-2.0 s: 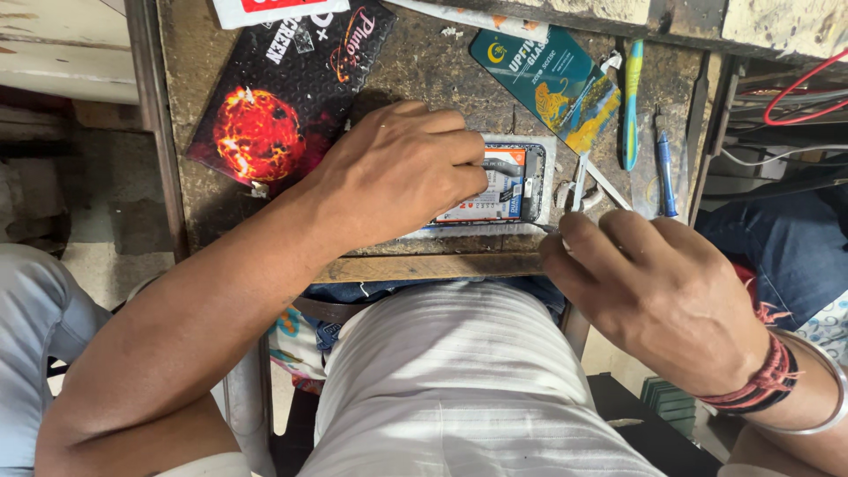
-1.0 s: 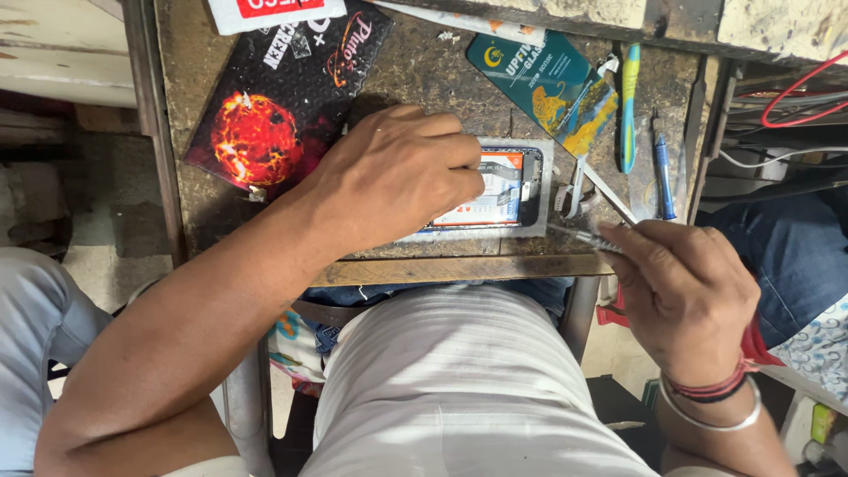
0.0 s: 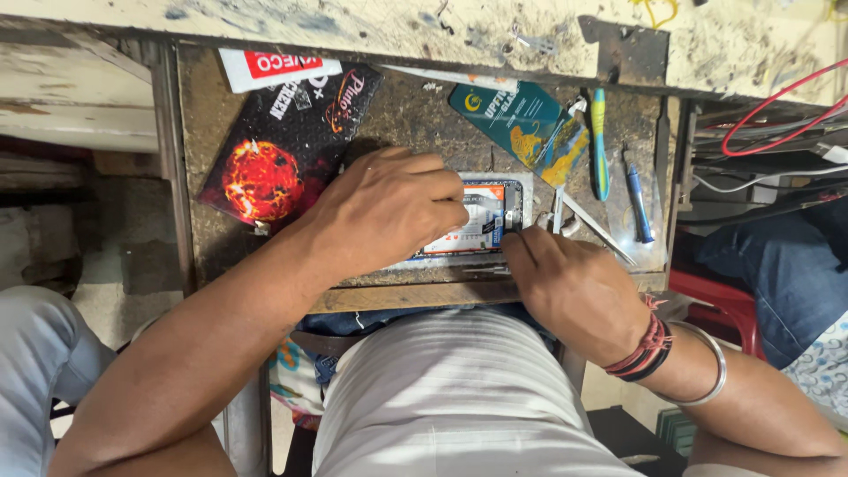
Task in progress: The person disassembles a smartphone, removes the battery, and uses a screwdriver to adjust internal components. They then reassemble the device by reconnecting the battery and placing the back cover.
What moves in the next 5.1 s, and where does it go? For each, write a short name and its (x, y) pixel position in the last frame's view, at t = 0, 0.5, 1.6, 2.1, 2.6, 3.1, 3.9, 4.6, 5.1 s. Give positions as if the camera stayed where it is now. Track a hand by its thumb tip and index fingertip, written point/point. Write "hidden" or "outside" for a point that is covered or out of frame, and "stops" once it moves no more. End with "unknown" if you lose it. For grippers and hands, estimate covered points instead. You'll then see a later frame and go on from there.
silver precision screwdriver: (501, 270) (501, 270) (592, 260) (560, 274) (557, 271) (563, 279) (535, 263) (584, 265) (532, 223)
left hand: (442, 223)/(445, 226) (446, 225)/(447, 225) (441, 223)/(446, 227) (443, 228)/(446, 230) (442, 228)/(446, 230) (442, 227)/(445, 230) (444, 229)/(447, 230) (445, 227)/(450, 227) (471, 210)/(471, 195)
right hand: (529, 273)/(521, 252) (534, 269)/(523, 238) (621, 279)/(605, 252) (577, 289)/(570, 263) (570, 289)/(567, 262) (572, 306)/(552, 266) (577, 305)/(539, 256) (597, 296)/(555, 261) (520, 231)/(529, 211)

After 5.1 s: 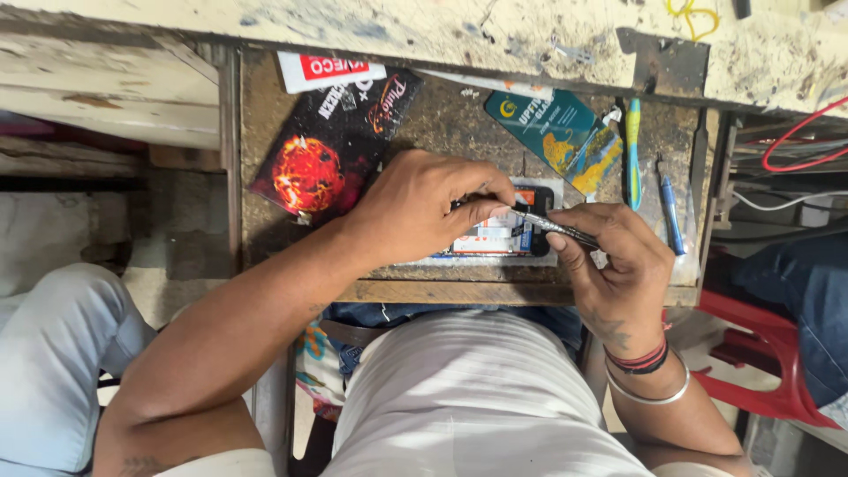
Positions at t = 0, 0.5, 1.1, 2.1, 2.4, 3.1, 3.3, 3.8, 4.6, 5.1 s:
silver precision screwdriver: (562, 228) (594, 218) (582, 218) (715, 319) (637, 318) (637, 306) (635, 308) stops
left hand: (502, 213)/(502, 199) (449, 119)/(453, 107) outside (250, 309)/(209, 310) (280, 297)/(246, 282) (279, 266)/(232, 247) (281, 268)/(230, 249) (282, 265)/(235, 255) (283, 283)/(252, 282) (278, 284)/(245, 282)
right hand: (549, 236)/(560, 216) (576, 217)/(588, 206) (566, 222)/(576, 206) (705, 294)/(706, 306) (634, 293)/(622, 310) (634, 283)/(630, 296) (634, 286)/(627, 301) (636, 285)/(629, 300) (636, 279)/(627, 290) (633, 280)/(630, 285)

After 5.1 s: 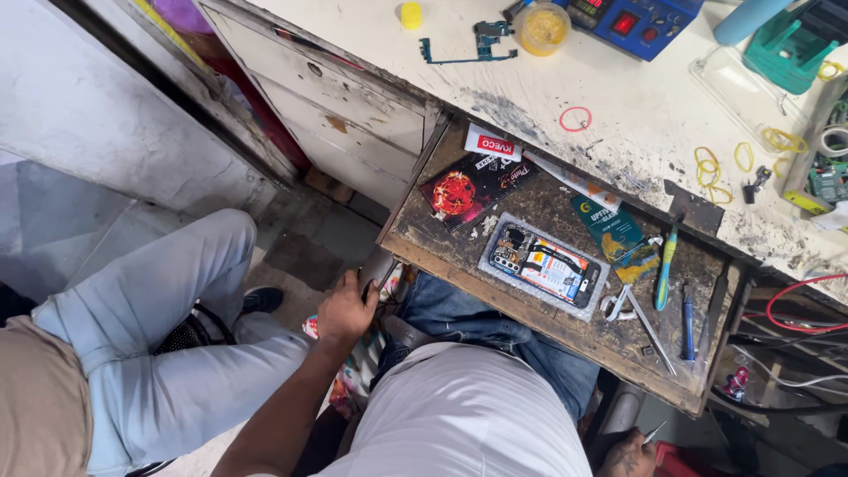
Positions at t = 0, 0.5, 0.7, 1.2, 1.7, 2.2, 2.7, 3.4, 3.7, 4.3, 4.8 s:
opened blue smartphone: (543, 264) (543, 264) (543, 264) (541, 270) (542, 269) (565, 186) (559, 181) (559, 195) (559, 196) (566, 202) (568, 205)
silver precision screwdriver: (651, 436) (707, 460) (698, 386) (653, 303) (652, 293) (651, 282) stops
black and silver phone speaker module: (587, 285) (587, 285) (587, 285) (587, 285) (579, 268) (569, 249) (551, 239) (547, 246) (546, 246) (545, 250) (542, 251)
left hand: (380, 274)/(357, 265) (366, 272)/(359, 260) (427, 285)/(425, 266) (497, 290)/(520, 219) (495, 281)/(530, 219) (551, 176)/(609, 158) (541, 158)/(597, 160) (537, 164)/(593, 177) (534, 166)/(591, 184) (541, 170)/(591, 204) (541, 169)/(594, 206)
right hand: (653, 406)/(650, 417) (698, 441)/(685, 449) (682, 388)/(686, 380) (632, 310)/(653, 291) (584, 293)/(594, 273) (571, 254)/(589, 233) (565, 254)/(579, 234) (555, 262)/(571, 241) (554, 260)/(568, 241) (551, 265)/(568, 246) (554, 267)/(566, 254)

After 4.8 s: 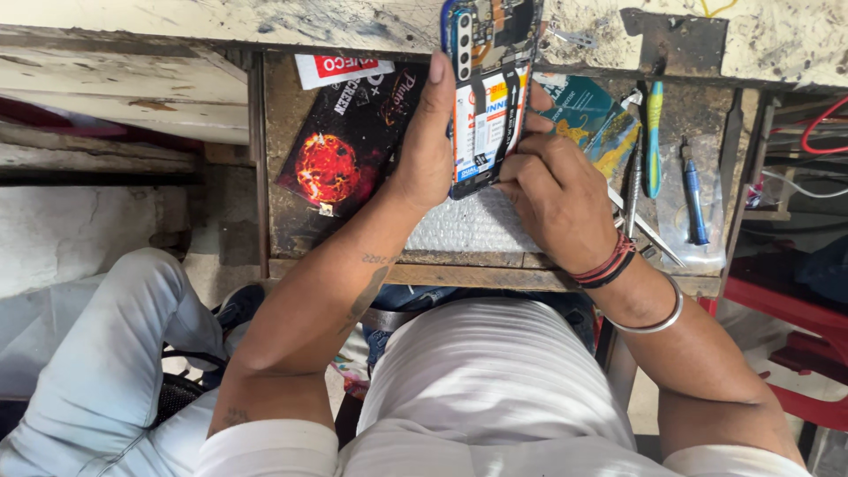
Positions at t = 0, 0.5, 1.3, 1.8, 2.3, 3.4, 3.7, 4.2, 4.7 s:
opened blue smartphone: (489, 93) (468, 85) (502, 100) (505, 105) (506, 106) (508, 103) (493, 94) (456, 86) (446, 87)
black and silver phone speaker module: (476, 183) (481, 179) (480, 185) (478, 187) (480, 189) (484, 194) (480, 193) (480, 201) (484, 201)
left hand: (424, 63)/(525, 80) (396, 55)/(508, 35) (449, 73)/(533, 85) (460, 78)/(535, 92) (463, 79)/(533, 96) (462, 77)/(535, 95) (433, 67)/(525, 83) (378, 55)/(499, 56) (367, 67)/(489, 58)
right hand: (503, 183)/(510, 167) (501, 183)/(520, 155) (499, 187)/(511, 158) (496, 191)/(513, 165) (494, 192)/(514, 169) (510, 190)/(520, 179) (507, 190)/(517, 179) (514, 199)/(506, 190) (516, 197)/(506, 191)

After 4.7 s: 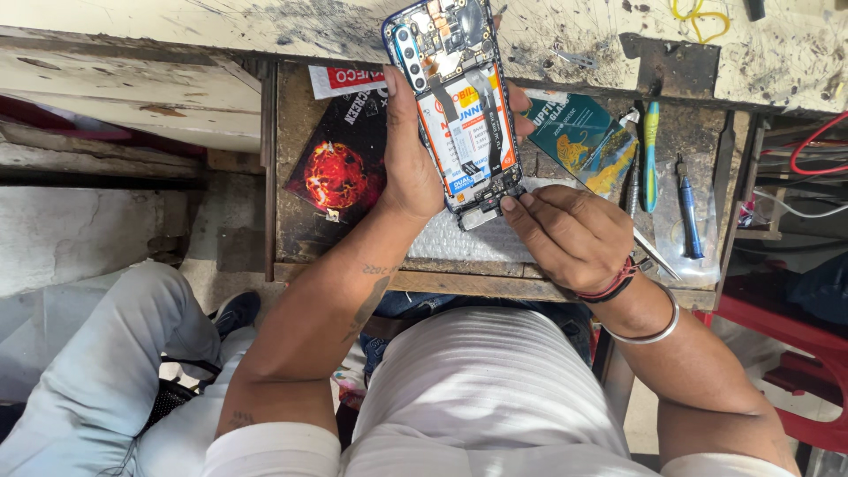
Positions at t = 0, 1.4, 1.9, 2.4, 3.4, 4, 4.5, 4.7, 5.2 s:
opened blue smartphone: (453, 101) (407, 77) (429, 73) (479, 99) (491, 128) (493, 134) (497, 140) (489, 132) (471, 109)
black and silver phone speaker module: (486, 212) (554, 185) outside outside stops
left hand: (378, 80)/(495, 75) (326, 58)/(440, 25) (347, 49)/outside (414, 56)/(512, 49) (447, 90)/(518, 116) (458, 98)/(504, 140) (463, 108)/(500, 160) (434, 90)/(510, 113) (402, 69)/(507, 80)
right hand: (518, 209)/(509, 202) (568, 163)/(579, 173) outside (537, 78)/(544, 68) (507, 118)/(517, 105) (500, 121)/(508, 101) (498, 120)/(517, 111) (500, 126)/(523, 119) (495, 184)/(492, 178)

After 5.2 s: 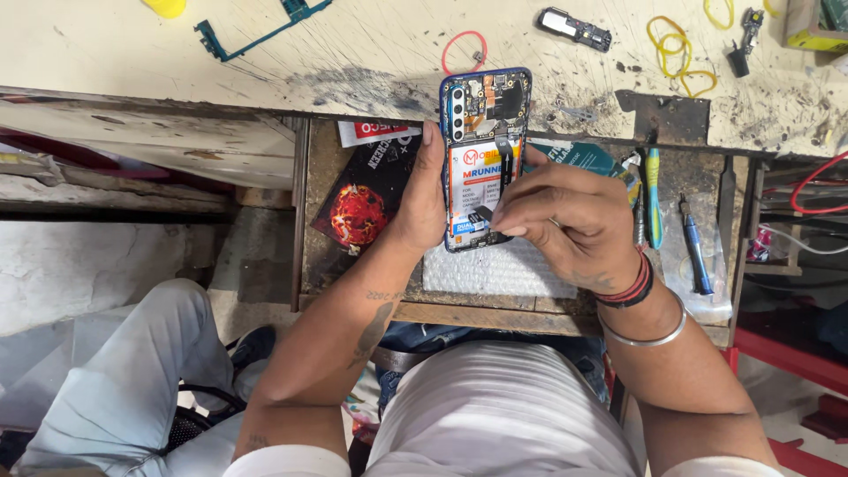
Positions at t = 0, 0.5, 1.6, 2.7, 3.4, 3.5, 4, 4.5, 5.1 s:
opened blue smartphone: (484, 160) (472, 150) (455, 153) (483, 218) (485, 218) (486, 219) (487, 220) (494, 221) (494, 228)
left hand: (421, 126)/(516, 133) (406, 119)/(511, 121) (429, 162)/(450, 69) (470, 173)/(519, 211) (473, 171)/(517, 217) (474, 172)/(516, 221) (477, 171)/(513, 223) (492, 180)/(523, 218) (509, 189)/(543, 196)
right hand: (506, 228)/(503, 222) (541, 235)/(543, 225) (456, 244)/(477, 148) (511, 176)/(513, 155) (513, 174)/(511, 153) (513, 174)/(511, 153) (519, 173)/(514, 150) (542, 163)/(531, 154) (555, 164)/(544, 163)

